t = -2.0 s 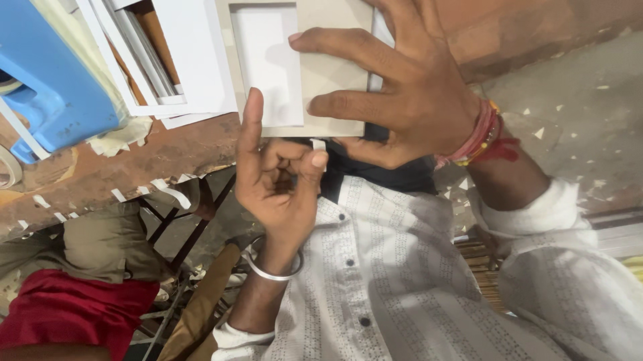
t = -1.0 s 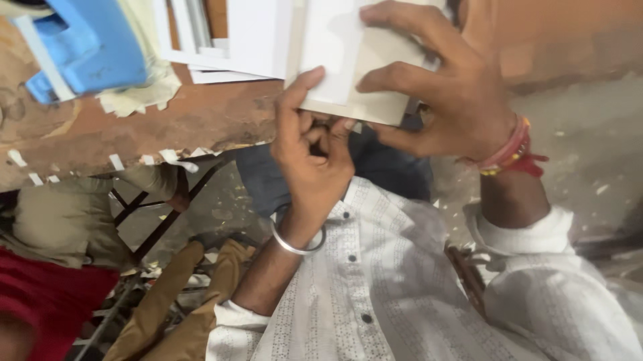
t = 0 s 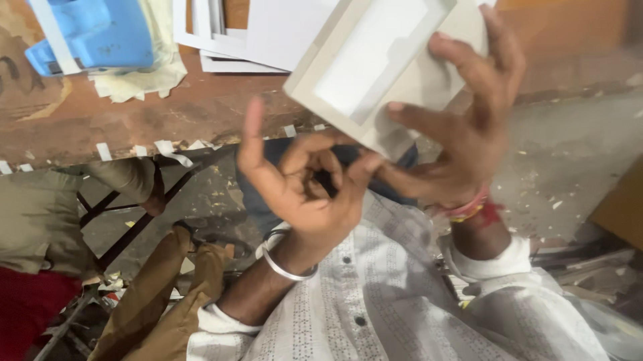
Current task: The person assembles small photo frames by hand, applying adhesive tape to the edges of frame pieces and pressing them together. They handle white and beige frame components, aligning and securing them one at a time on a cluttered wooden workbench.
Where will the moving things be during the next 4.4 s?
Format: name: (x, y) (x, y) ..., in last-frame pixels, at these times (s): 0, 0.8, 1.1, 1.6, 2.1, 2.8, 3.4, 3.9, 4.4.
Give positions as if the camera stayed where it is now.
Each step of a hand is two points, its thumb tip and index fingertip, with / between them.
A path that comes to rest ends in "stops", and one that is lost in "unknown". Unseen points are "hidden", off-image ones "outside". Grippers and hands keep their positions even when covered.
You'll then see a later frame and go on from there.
beige cardboard frame box with window: (394, 62) (370, 41) (374, 52) (395, 47) (400, 47) (382, 40) (379, 42) (377, 47) (380, 173)
short strip of masking tape: hidden hidden hidden hidden (94, 45) (73, 51) (218, 95) (256, 66) (204, 132)
left hand: (361, 159)/(255, 116) (340, 104)/(321, 70) (322, 102)/(314, 83) (334, 94)/(334, 78) (43, 30)/(25, 12) (27, 58)/outside (293, 130)/(227, 92) (329, 107)/(257, 62) (323, 142)/(212, 111)
right hand: (371, 153)/(393, 112) (386, 99)/(384, 79) (384, 117)/(407, 43) (392, 117)/(391, 42) (382, 122)/(388, 52) (376, 119)/(377, 48) (371, 125)/(369, 49) (365, 125)/(365, 51) (414, 246)/(385, 169)

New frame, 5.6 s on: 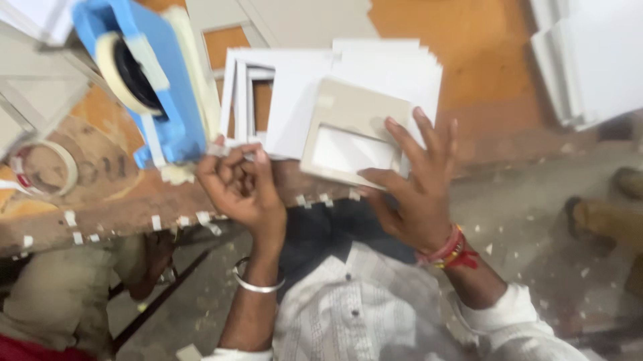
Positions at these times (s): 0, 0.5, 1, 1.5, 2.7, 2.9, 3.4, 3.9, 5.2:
white and beige card blank with window: (306, 92) (306, 92) (306, 92) (306, 92) (341, 169) (377, 127) (379, 105) (362, 79) (366, 85)
short strip of masking tape: (218, 149) (226, 147) (234, 145) (230, 171) (244, 188) (258, 217) (336, 214) (287, 156) (345, 194)
left hand: (261, 153)/(223, 142) (258, 151)/(233, 138) (264, 149)/(236, 135) (274, 167)/(240, 154) (333, 188)/(244, 163) (351, 202)/(291, 162) (333, 193)/(333, 183) (332, 181)/(291, 142) (345, 203)/(351, 210)

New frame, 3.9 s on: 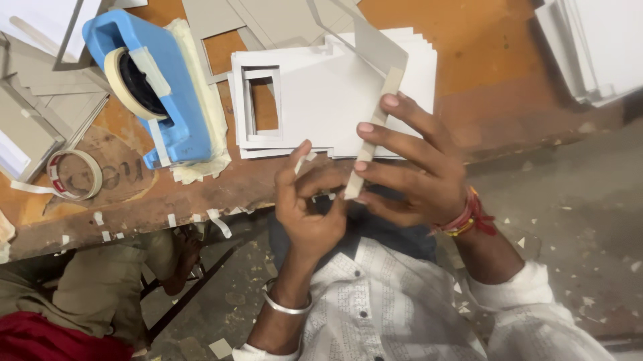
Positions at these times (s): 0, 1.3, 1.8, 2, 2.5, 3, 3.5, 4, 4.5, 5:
white and beige card blank with window: (372, 85) (375, 91) (375, 92) (377, 91) (375, 98) (367, 103) (398, 115) (382, 113) (316, 109) (353, 117)
short strip of masking tape: (303, 161) (359, 196) (357, 192) (361, 185) hidden hidden hidden hidden hidden hidden
left hand: (348, 183)/(307, 148) (360, 204)/(366, 211) (358, 195)/(364, 211) (361, 193)/(362, 214) (344, 191)/(336, 184) (331, 176)/(332, 202) (357, 189)/(366, 168) (321, 168)/(282, 141) (341, 186)/(303, 170) (343, 178)/(339, 156)
right hand: (350, 199)/(360, 166) (350, 201)/(362, 168) (350, 196)/(360, 170) (350, 188)/(366, 168) (351, 201)/(359, 175) (345, 205)/(356, 174) (381, 189)/(383, 195) (353, 217)/(363, 187) (347, 187)/(349, 174) (353, 188)/(354, 175)

